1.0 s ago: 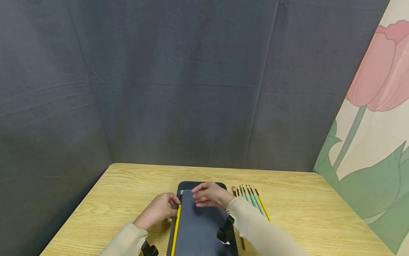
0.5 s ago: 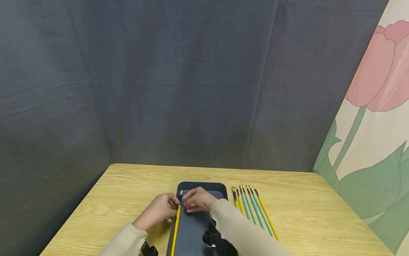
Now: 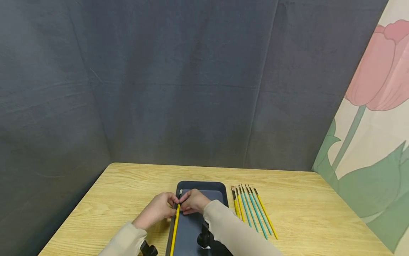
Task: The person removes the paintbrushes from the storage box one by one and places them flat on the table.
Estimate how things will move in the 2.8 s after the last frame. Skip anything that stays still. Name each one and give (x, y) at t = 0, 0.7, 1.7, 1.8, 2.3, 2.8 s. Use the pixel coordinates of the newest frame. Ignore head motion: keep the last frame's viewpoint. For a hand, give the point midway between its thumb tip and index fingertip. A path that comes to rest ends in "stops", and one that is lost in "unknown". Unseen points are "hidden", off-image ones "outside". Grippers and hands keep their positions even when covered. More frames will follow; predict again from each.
yellow paintbrush with white bristles: (176, 224) (176, 225) (180, 226) (181, 226) (184, 224) (188, 219)

